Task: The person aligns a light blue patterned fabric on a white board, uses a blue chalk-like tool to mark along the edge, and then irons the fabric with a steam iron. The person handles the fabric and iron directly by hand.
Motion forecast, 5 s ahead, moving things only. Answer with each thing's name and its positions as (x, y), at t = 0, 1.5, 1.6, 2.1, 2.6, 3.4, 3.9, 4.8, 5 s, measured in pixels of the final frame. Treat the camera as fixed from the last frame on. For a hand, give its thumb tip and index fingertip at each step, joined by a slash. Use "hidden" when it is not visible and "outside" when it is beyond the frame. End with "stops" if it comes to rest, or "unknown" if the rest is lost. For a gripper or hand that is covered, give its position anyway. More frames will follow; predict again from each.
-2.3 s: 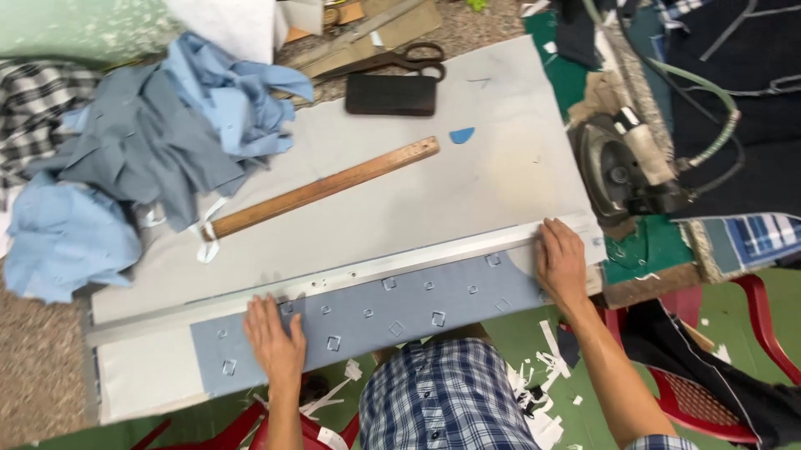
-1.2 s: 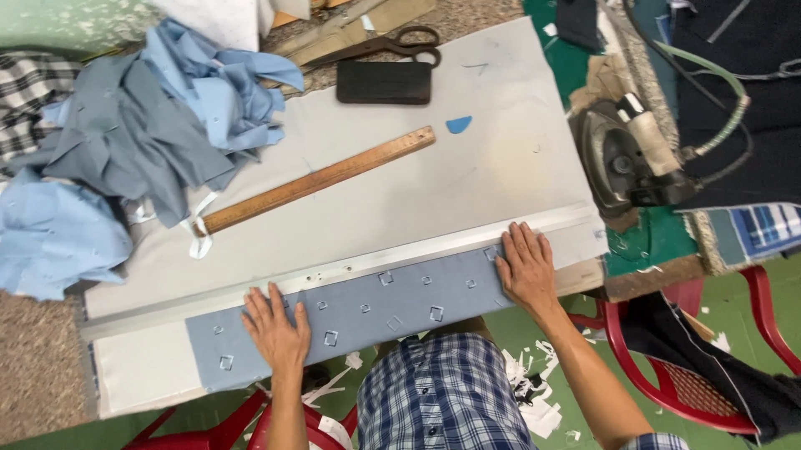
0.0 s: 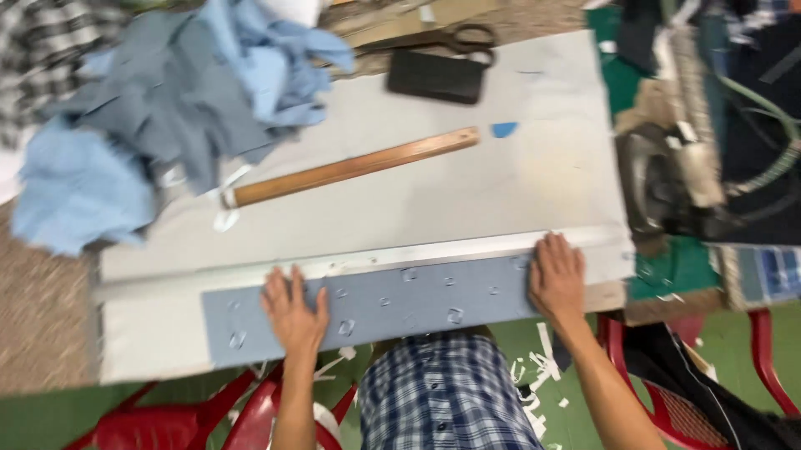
long silver metal straightedge: (357, 262) (387, 256) stops
blue tailor's chalk: (503, 129) (513, 149) (525, 188) (465, 282) (488, 283) (507, 265) (517, 272) (355, 301) (352, 314)
left hand: (323, 288)/(292, 263) (308, 286)/(291, 265) (307, 287)/(293, 262) (367, 257)/(387, 249) (374, 258)/(430, 253) (380, 249)/(426, 252) (380, 249)/(427, 253) (367, 254)/(404, 259) (299, 265)/(331, 265)
right hand: (532, 265)/(540, 237) (510, 154)/(520, 156) (522, 189)/(525, 198) (468, 286)/(468, 285) (486, 284)/(495, 282) (496, 264)/(500, 260) (512, 275)/(520, 270) (347, 301)/(359, 292) (348, 314)/(362, 306)

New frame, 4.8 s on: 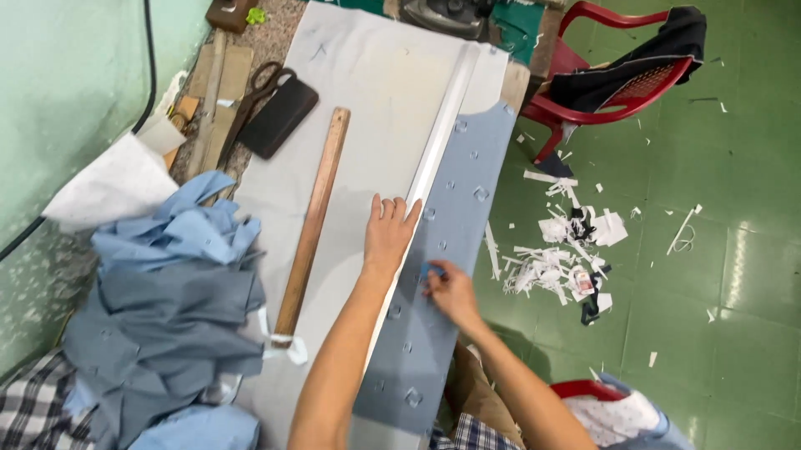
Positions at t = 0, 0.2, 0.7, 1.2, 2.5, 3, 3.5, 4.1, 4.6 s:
blue tailor's chalk: (432, 270) (442, 274) (426, 232) (399, 312) (369, 406) (379, 369) (402, 408) (518, 270) (428, 174)
left hand: (397, 237)/(416, 203) (376, 302)/(390, 269) (361, 348)/(382, 289) (358, 332)/(383, 288) (351, 335)/(380, 291) (350, 334)/(381, 291) (357, 326)/(381, 284) (399, 317)/(376, 283) (409, 277)/(370, 278)
right hand: (429, 276)/(425, 265) (440, 277)/(439, 264) (425, 236)/(426, 227) (399, 315)/(400, 304) (371, 417)/(371, 398) (374, 378)/(377, 364) (400, 420)/(399, 401) (518, 274)/(517, 269) (431, 178)/(432, 172)

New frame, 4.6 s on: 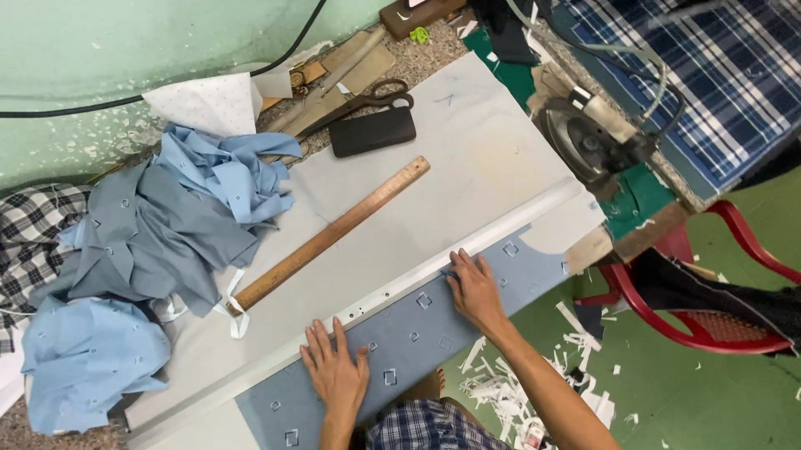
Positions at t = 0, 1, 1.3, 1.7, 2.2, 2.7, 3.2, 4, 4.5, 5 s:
long silver metal straightedge: (376, 300) (369, 268) stops
wooden ruler: (330, 235) (418, 176) (524, 297) (591, 335) (590, 326) (589, 324) (590, 324) outside outside outside
blue tailor's chalk: (448, 271) (594, 146) (568, 188) (519, 204) (520, 207) (519, 210) (524, 214) (440, 250) (265, 368) (238, 381)
left hand: (364, 344)/(334, 318) (442, 159)/(438, 156) (528, 277)/(511, 262) (571, 294)/(548, 291) (573, 287)/(547, 286) (574, 284)/(547, 284) (574, 283)/(548, 281) (426, 415)/(405, 421) outside outside
right hand: (448, 277)/(453, 273) (591, 152)/(593, 148) (573, 192)/(567, 190) (529, 202)/(513, 202) (528, 203)/(517, 202) (528, 205)/(511, 206) (531, 208)/(521, 211) (447, 247)/(441, 244) (270, 369)/(273, 360) (244, 377)/(237, 374)

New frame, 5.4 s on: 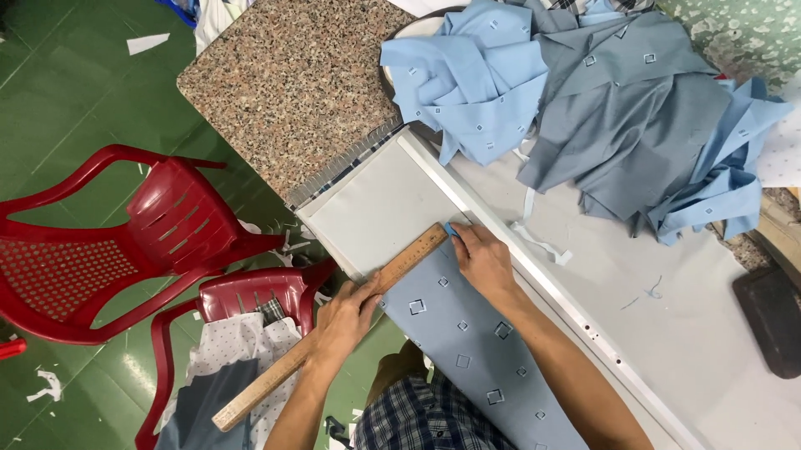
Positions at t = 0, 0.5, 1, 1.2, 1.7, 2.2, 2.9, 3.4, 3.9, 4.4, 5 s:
long silver metal straightedge: (603, 345) (603, 345) (603, 345) (606, 356) (638, 400) (579, 415) (590, 413) (566, 389) (566, 394) (560, 389) (574, 402)
wooden ruler: (330, 326) (358, 293) (661, 310) (680, 312) stops
blue tailor's chalk: (451, 230) (595, 327) outside outside outside outside outside outside outside outside outside
left hand: (379, 301)/(380, 280) (418, 285)/(418, 253) (688, 383)/(738, 383) (608, 365)/(638, 347) (604, 377)/(623, 371) (555, 402)/(591, 415) (550, 391)/(569, 375) (528, 361)/(510, 313) (523, 361)/(512, 321) (523, 362)/(510, 324) (535, 375)/(517, 327)
right hand: (456, 236)/(455, 226) (597, 340)/(605, 324) outside outside outside outside outside outside outside outside outside

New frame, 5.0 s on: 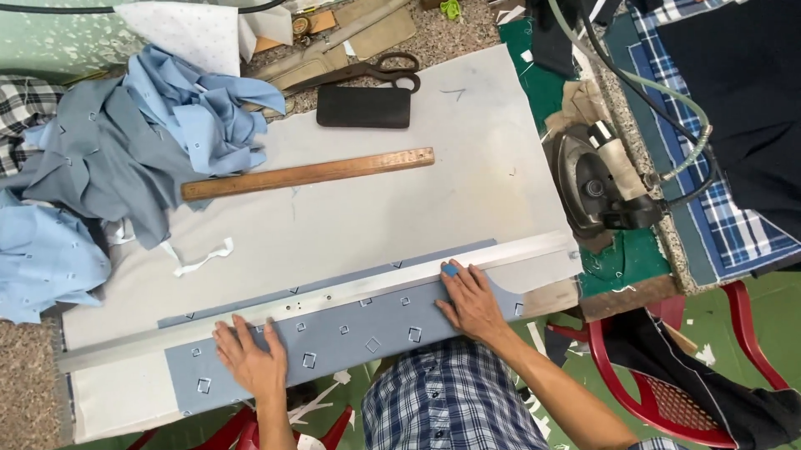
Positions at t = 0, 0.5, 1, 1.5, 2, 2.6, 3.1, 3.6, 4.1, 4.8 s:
long silver metal straightedge: (323, 300) (321, 298) (352, 290) (330, 297) (324, 297) (319, 300) (308, 301) (330, 295) stops
blue tailor's chalk: (449, 269) (449, 268) (451, 268) (452, 268) (450, 268) (429, 262) (251, 295) (220, 308) (181, 318) (268, 296)
left hand: (267, 326)/(233, 316) (267, 325)/(234, 315) (270, 321)/(238, 316) (266, 325)/(231, 315) (268, 322)/(235, 313) (262, 318)/(236, 312) (255, 314)/(224, 318) (256, 315)/(214, 326) stops
right hand: (435, 302)/(441, 272) (435, 301)/(442, 272) (439, 298)/(442, 274) (439, 303)/(447, 271) (435, 298)/(442, 271) (425, 288)/(424, 268) (257, 294)/(256, 289) (226, 309)/(224, 303) (188, 316)/(185, 312) (273, 297)/(276, 295)

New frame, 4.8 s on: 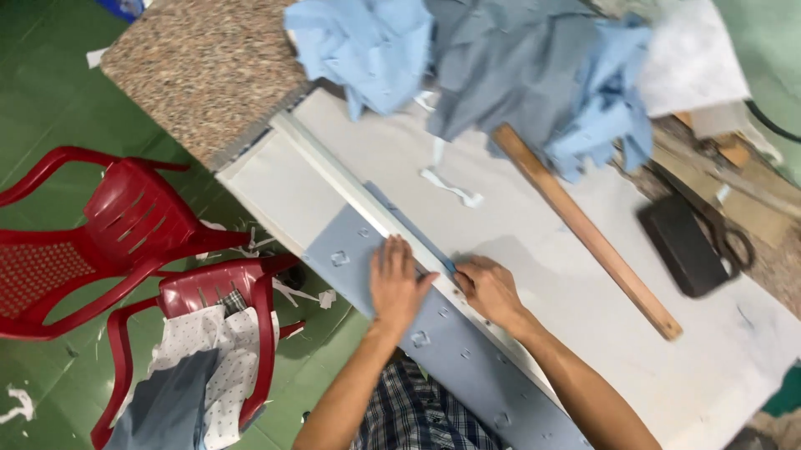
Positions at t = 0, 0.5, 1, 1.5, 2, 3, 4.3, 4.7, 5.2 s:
blue tailor's chalk: (451, 266) (538, 352) (490, 305) (393, 210) (411, 227) (610, 395) (638, 441) (599, 399) (590, 397)
left hand: (441, 274)/(408, 244) (443, 276)/(410, 247) (442, 276)/(412, 249) (437, 275)/(404, 243) (439, 277)/(407, 245) (547, 414)/(549, 388) outside/(608, 433) stops
right hand: (455, 274)/(455, 273) (547, 362)/(541, 357) (496, 312)/(492, 309) (398, 217)/(399, 212) (416, 235)/(415, 230) (617, 405)/(612, 394) outside/(633, 442) (605, 407)/(599, 392) (596, 410)/(588, 401)

